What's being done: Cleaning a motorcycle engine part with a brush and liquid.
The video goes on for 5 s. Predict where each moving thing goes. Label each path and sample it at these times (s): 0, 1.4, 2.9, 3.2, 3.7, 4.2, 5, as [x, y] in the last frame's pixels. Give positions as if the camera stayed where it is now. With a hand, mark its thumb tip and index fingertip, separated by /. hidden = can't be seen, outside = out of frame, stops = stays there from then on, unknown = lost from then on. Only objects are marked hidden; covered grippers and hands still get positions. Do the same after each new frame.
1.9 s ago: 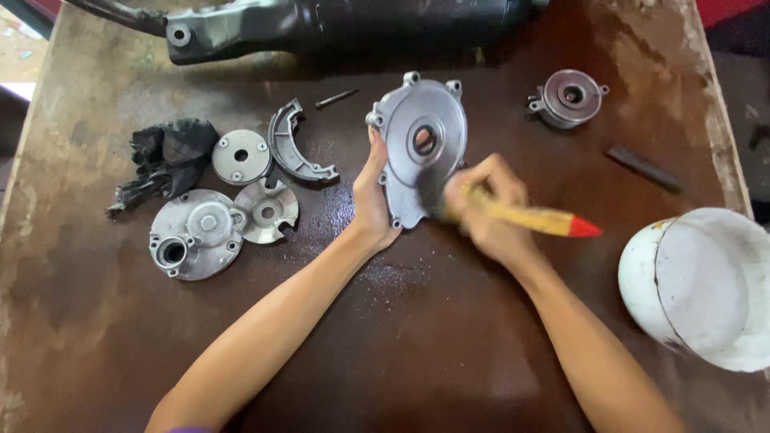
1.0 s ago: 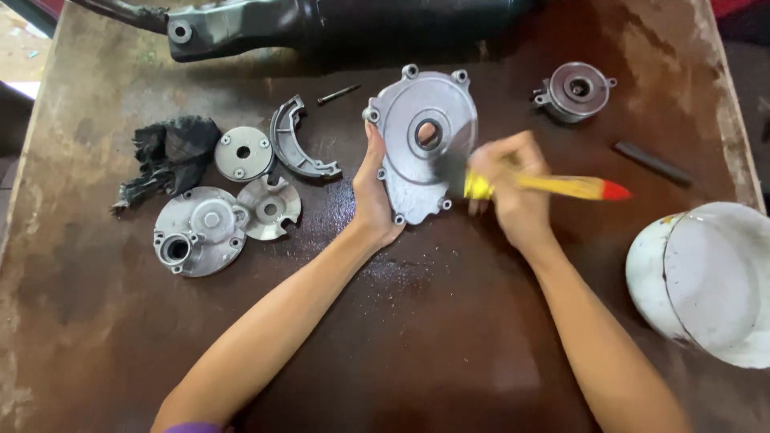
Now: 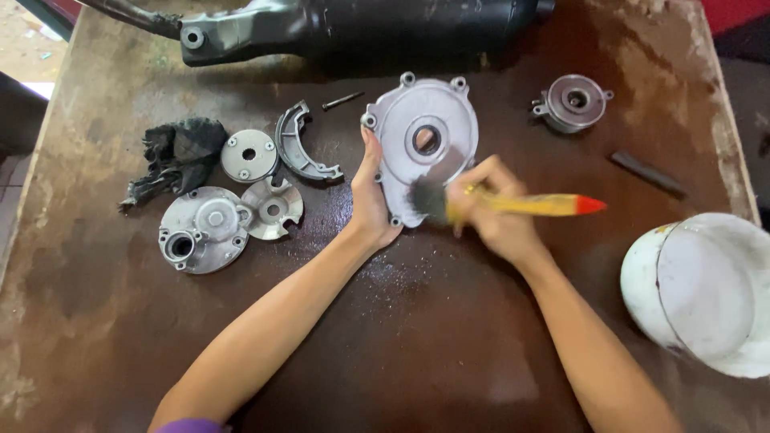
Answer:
yellow paintbrush with red tip: [508, 204] [521, 204] [525, 186] [519, 201] [531, 192] [534, 188] [535, 185]
left hand: [367, 135]/[399, 113] [351, 115]/[445, 118] [404, 154]/[430, 151] [395, 144]/[428, 136] [385, 138]/[422, 134] [381, 140]/[423, 136] [371, 136]/[423, 131]
right hand: [444, 201]/[454, 196] [459, 185]/[464, 183] [472, 167]/[475, 168] [479, 163]/[486, 159] [482, 163]/[484, 162] [480, 167]/[482, 168] [493, 151]/[498, 147]

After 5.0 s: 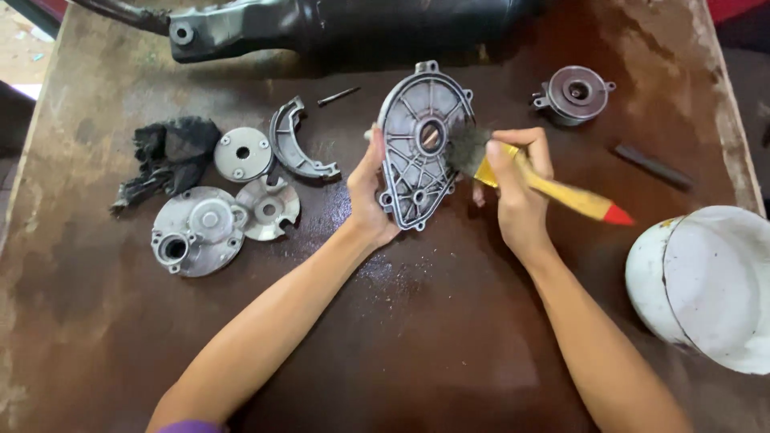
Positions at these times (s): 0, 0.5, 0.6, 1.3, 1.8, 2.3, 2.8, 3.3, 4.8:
silver metal engine cover: [422, 146] [423, 144] [420, 150] [427, 150] [441, 150] [434, 148] [413, 139] [417, 150] [414, 143]
yellow paintbrush with red tip: [535, 183] [526, 197] [518, 204] [525, 209] outside [689, 214] [487, 175] [487, 203] [525, 188]
left hand: [370, 135]/[422, 129] [372, 132]/[415, 126] [376, 134]/[421, 132] [374, 131]/[426, 123] [393, 126]/[448, 112] [378, 124]/[446, 114] [367, 125]/[417, 125] [372, 131]/[417, 126] [362, 128]/[410, 120]
right hand: [492, 149]/[497, 145] [490, 154]/[494, 152] [456, 189]/[461, 181] [473, 190]/[476, 188] [744, 245]/[754, 246] [578, 170]/[593, 164] [434, 134]/[443, 130] [425, 174]/[433, 166] [460, 174]/[465, 176]

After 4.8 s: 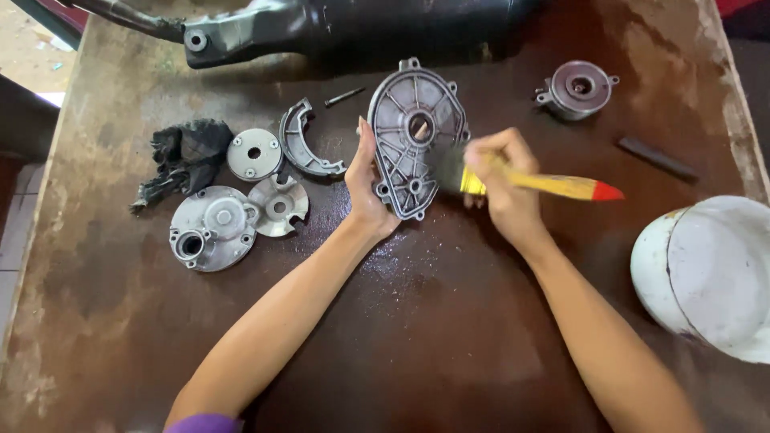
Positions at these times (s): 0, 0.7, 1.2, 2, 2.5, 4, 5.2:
yellow paintbrush with red tip: [526, 180] [508, 192] [514, 190] [520, 182] [520, 181] [516, 180] [518, 187]
right hand: [459, 168]/[465, 170] [448, 181]/[451, 178] [456, 172]/[461, 166] [456, 170]/[458, 170] [462, 163]/[461, 163] [474, 152]/[474, 146] [458, 171]/[461, 168]

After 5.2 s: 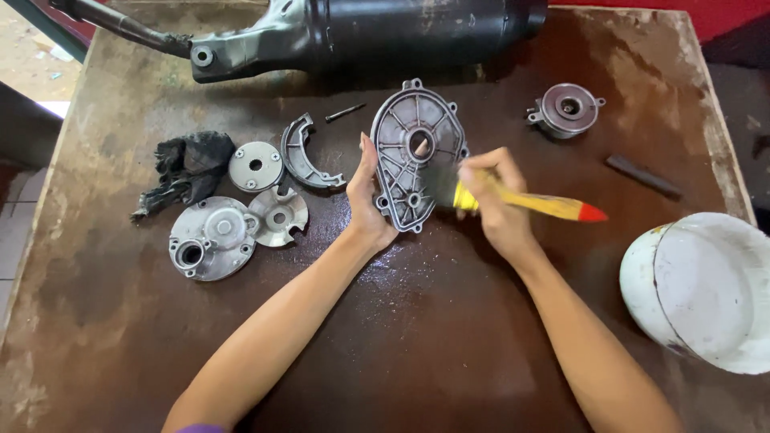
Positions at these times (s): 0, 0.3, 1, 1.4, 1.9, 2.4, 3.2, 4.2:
left hand: [363, 139]/[411, 132] [362, 139]/[408, 131] [358, 138]/[411, 133] [356, 138]/[410, 135] [361, 137]/[414, 137] [367, 138]/[410, 132] [365, 132]/[408, 129] [363, 130]/[404, 102]
right hand: [455, 183]/[458, 180] [463, 174]/[464, 171] [471, 165]/[471, 165] [443, 193]/[444, 190] [459, 176]/[461, 170] [448, 188]/[450, 185] [441, 193]/[439, 192] [452, 172]/[446, 167]

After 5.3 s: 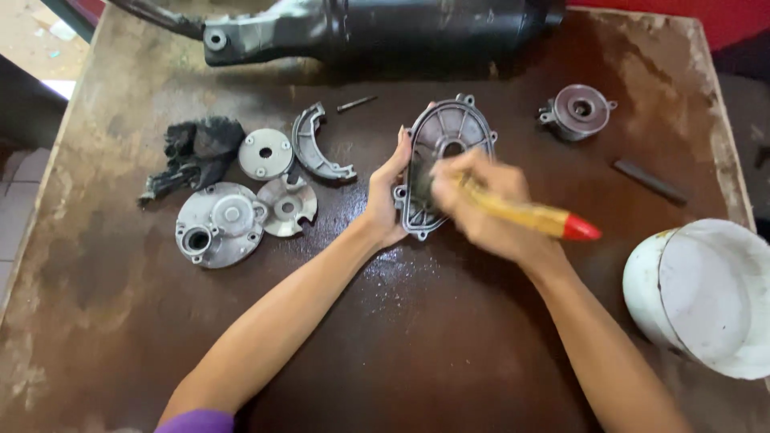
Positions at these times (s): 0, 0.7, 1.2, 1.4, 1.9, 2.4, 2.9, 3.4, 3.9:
silver metal engine cover: [440, 156] [449, 177] [443, 156] [430, 150] stops
yellow paintbrush with red tip: [505, 209] [536, 165] [500, 204] [497, 218] [515, 219] [513, 214] [512, 210] stops
left hand: [403, 133]/[457, 149] [416, 140]/[464, 152] [397, 136]/[440, 132] [388, 134]/[427, 122] [383, 131]/[429, 124] [383, 130]/[430, 126] [386, 130]/[428, 124] [384, 131]/[424, 124] [386, 132]/[428, 129]
right hand: [457, 157]/[457, 157] [461, 155]/[461, 145] [436, 201]/[433, 191] [457, 179]/[461, 168] [475, 179]/[476, 174] [479, 171]/[482, 170] [478, 169]/[485, 165] [485, 164]/[490, 163] [484, 164]/[489, 159]

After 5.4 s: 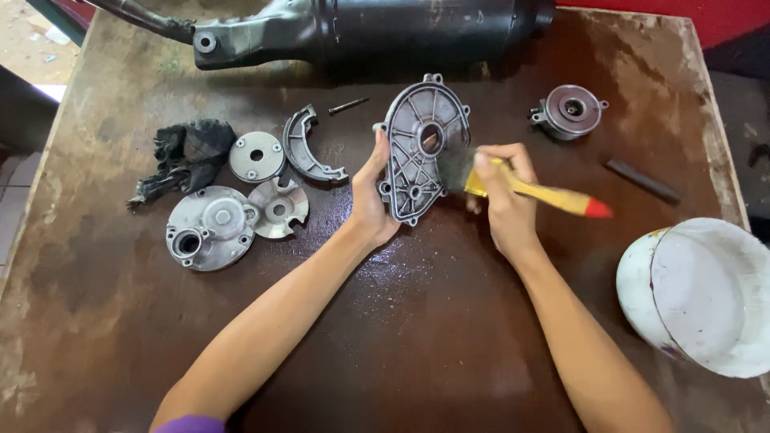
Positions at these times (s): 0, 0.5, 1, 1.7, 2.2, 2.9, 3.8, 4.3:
yellow paintbrush with red tip: [522, 188] [514, 192] [504, 199] [499, 208] [510, 201] [511, 195] [484, 225] [489, 214]
left hand: [380, 134]/[418, 125] [377, 133]/[417, 127] [379, 134]/[417, 127] [379, 131]/[422, 127] [379, 133]/[417, 127] [382, 132]/[421, 127] [404, 152]/[424, 122] [380, 139]/[395, 110]
right hand: [470, 170]/[469, 171] [455, 180]/[453, 182] [447, 189]/[448, 182] [464, 170]/[470, 161] [471, 165]/[474, 160] [451, 186]/[450, 188] [436, 193]/[443, 182] [451, 183]/[456, 180]

